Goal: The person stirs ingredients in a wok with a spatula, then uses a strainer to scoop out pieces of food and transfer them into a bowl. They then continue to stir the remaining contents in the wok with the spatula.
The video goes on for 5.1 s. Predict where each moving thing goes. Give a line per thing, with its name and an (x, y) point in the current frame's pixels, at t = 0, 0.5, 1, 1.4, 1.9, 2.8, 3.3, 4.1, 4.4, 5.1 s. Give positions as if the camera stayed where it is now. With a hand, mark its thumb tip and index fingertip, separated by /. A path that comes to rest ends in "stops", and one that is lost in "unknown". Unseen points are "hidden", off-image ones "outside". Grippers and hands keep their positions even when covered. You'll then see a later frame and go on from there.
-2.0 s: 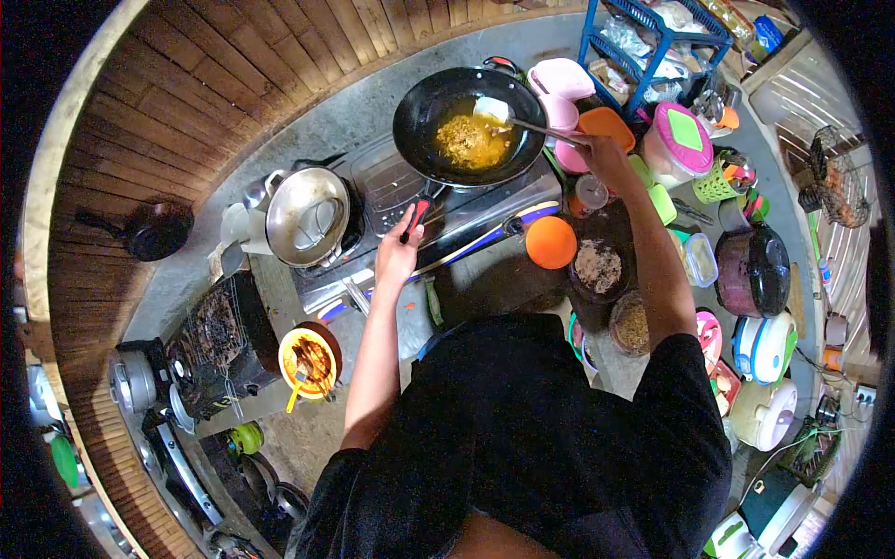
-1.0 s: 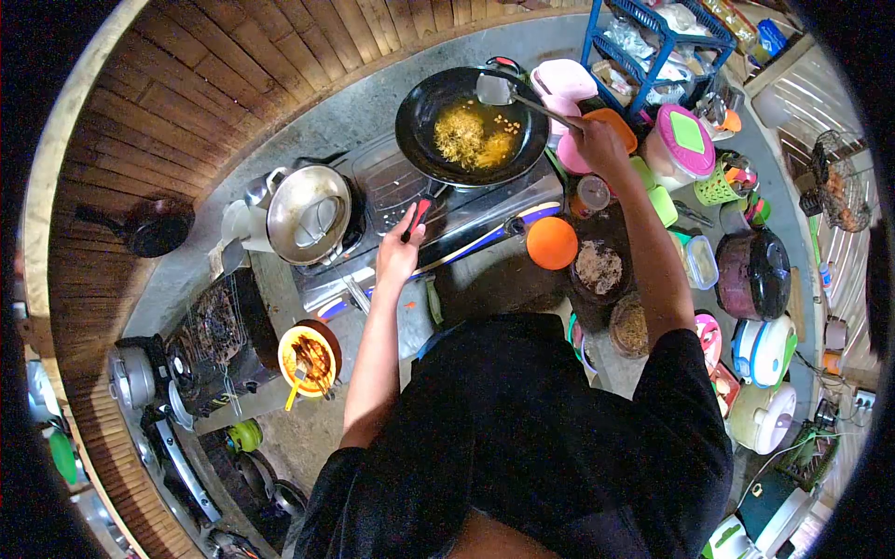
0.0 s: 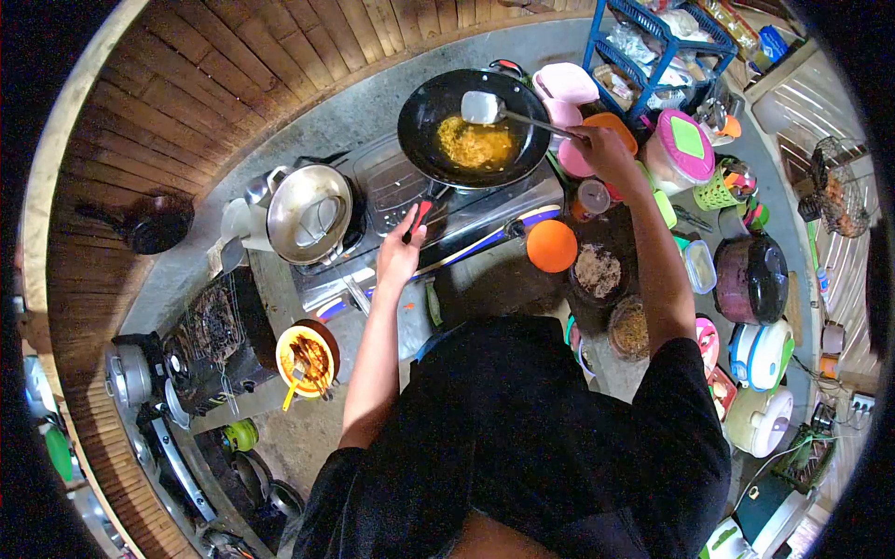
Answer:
metal spatula: (520, 119) (544, 130) (507, 149) (540, 135) (532, 145) (548, 146) (504, 129) (504, 152) (516, 118) (501, 156)
right hand: (571, 139)/(565, 132) (595, 133)/(592, 134) (564, 156)/(560, 156) (601, 133)/(590, 123) (594, 144)/(583, 140) (612, 141)/(598, 129) (558, 146)/(549, 134) (548, 156)/(542, 157) (563, 136)/(556, 128) (547, 164)/(540, 156)

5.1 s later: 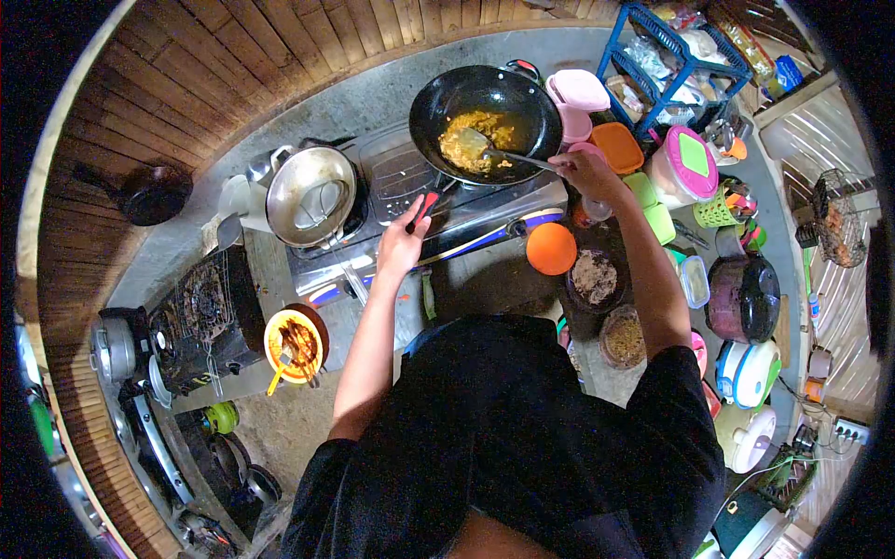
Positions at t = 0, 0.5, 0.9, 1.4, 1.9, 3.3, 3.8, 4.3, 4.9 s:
metal spatula: (512, 155) (539, 112) (504, 138) (535, 126) (529, 158) (506, 159) (549, 127) (535, 162) (539, 113)
right hand: (558, 167)/(551, 159) (575, 141)/(568, 129) (546, 149)/(540, 147) (584, 155)/(577, 143) (576, 170)/(570, 166) (557, 170)/(552, 165) (598, 155)/(595, 148) (584, 170)/(579, 165) (582, 140)/(572, 130)

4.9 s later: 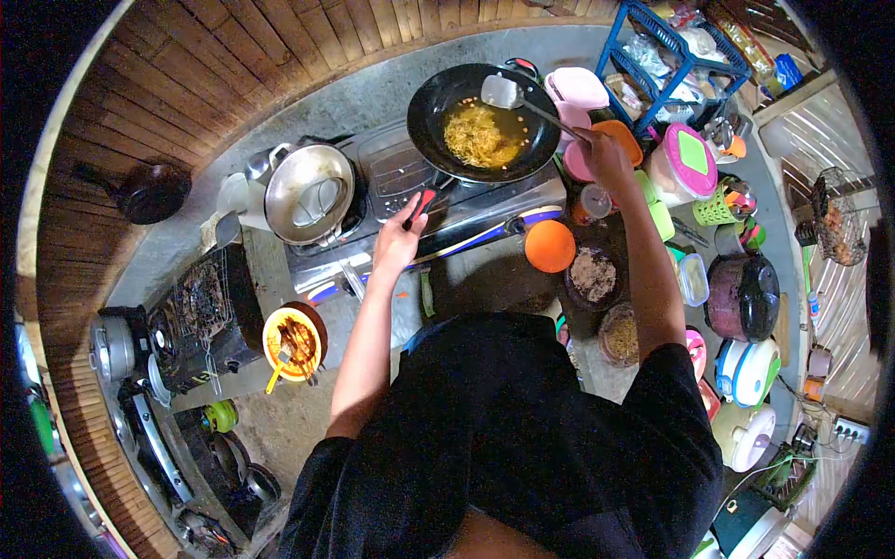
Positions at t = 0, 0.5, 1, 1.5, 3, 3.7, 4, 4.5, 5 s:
metal spatula: (537, 110) (512, 141) (512, 136) (552, 134) (521, 157) (538, 111) (527, 126) (499, 147) (535, 142)
right hand: (580, 137)/(570, 127) (561, 154)/(557, 146) (576, 157)/(568, 144) (603, 146)/(599, 144) (564, 179)/(563, 174) (571, 140)/(571, 135) (563, 145)/(559, 138) (555, 171)/(549, 159) (570, 181)/(565, 161)

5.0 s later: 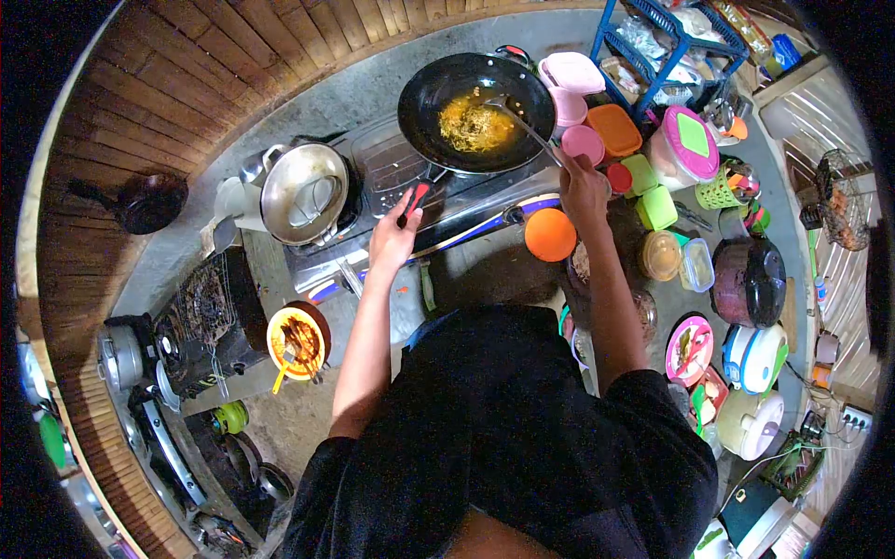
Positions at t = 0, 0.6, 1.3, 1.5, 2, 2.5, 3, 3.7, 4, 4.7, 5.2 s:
metal spatula: (529, 130) (526, 143) (526, 143) (526, 143) (526, 143) (516, 133) (522, 121) (550, 94) (544, 104) (540, 120) (544, 114)
wire mesh strainer: (327, 231) (327, 231) (327, 231) (327, 231) (327, 231) (329, 231) (317, 233) (346, 148) (382, 115) (384, 121) (379, 121)
left hand: (419, 208)/(409, 185) (415, 225)/(401, 198) (413, 237)/(395, 207) (414, 238)/(396, 208) (365, 242)/(346, 222) (364, 278)/(314, 252) (337, 287)/(312, 267) (334, 213)/(329, 192) (353, 166)/(360, 154) (367, 157)/(374, 149) (367, 158)/(370, 142)
right hand: (566, 168)/(560, 147) (566, 203)/(578, 190) (513, 219)/(520, 214) (515, 216)/(525, 216) (526, 200)/(529, 187) (542, 181)/(541, 153) (559, 164)/(553, 141) (585, 84)/(580, 80) (584, 78)/(579, 76) (551, 120)/(549, 117) (562, 123)/(557, 118)

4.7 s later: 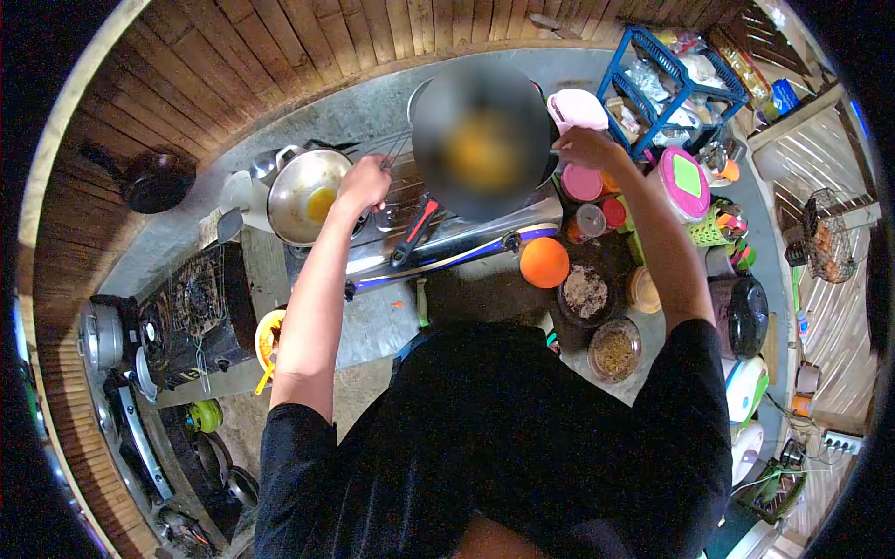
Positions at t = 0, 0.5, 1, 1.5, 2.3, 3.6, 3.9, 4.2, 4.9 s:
metal spatula: (547, 152) (551, 147) (518, 109) (564, 145) (508, 149) (557, 116) (559, 155) (546, 166) (527, 161)
wire mesh strainer: (403, 137) (398, 136) (441, 139) (415, 143) (422, 129) (439, 136) stops
left hand: (385, 169)/(391, 162) (385, 169)/(388, 155) (424, 172)/(429, 161) (409, 167)/(414, 162) (405, 165)/(407, 167) (422, 173)/(427, 170) stops
right hand: (558, 154)/(556, 150) (568, 157)/(564, 152) (572, 138)/(560, 122) (605, 129)/(601, 129) (541, 155)/(539, 149) (606, 128)/(601, 124) (609, 136)/(604, 130) (585, 137)/(588, 140) (572, 154)/(574, 149)

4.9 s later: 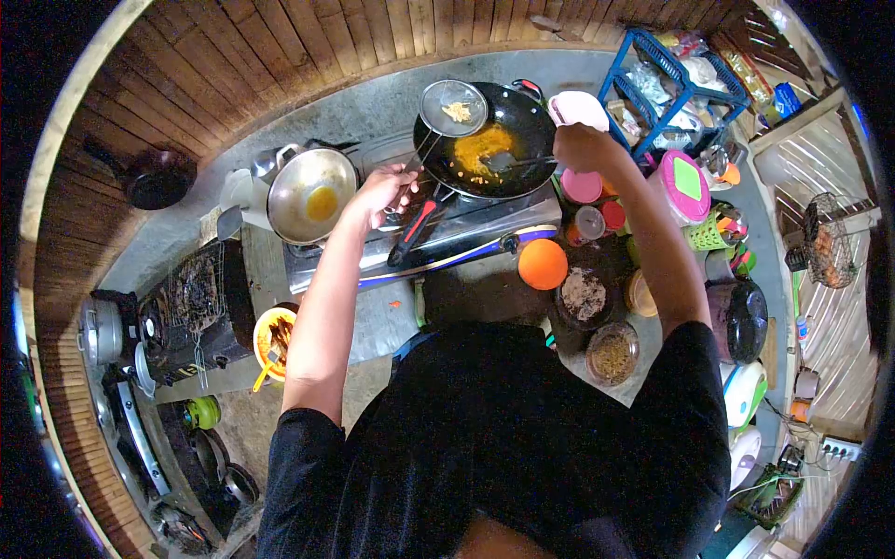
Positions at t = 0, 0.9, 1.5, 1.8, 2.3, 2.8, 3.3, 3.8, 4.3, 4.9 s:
metal spatula: (526, 162) (526, 127) (530, 104) (557, 147) (539, 171) (508, 154) (520, 132) (523, 109) (556, 150) (544, 170)
wire mesh strainer: (434, 137) (419, 139) (436, 142) (431, 139) (425, 134) (417, 135) (412, 137) (437, 144) (430, 142) (428, 139)
right hand: (571, 155)/(573, 150) (561, 143)/(559, 139) (577, 132)/(571, 120) (603, 132)/(597, 124) (579, 149)/(582, 152) (540, 157)/(545, 158) (554, 142)/(553, 140) (571, 133)/(560, 117) (606, 145)/(605, 145) (582, 159)/(591, 164)

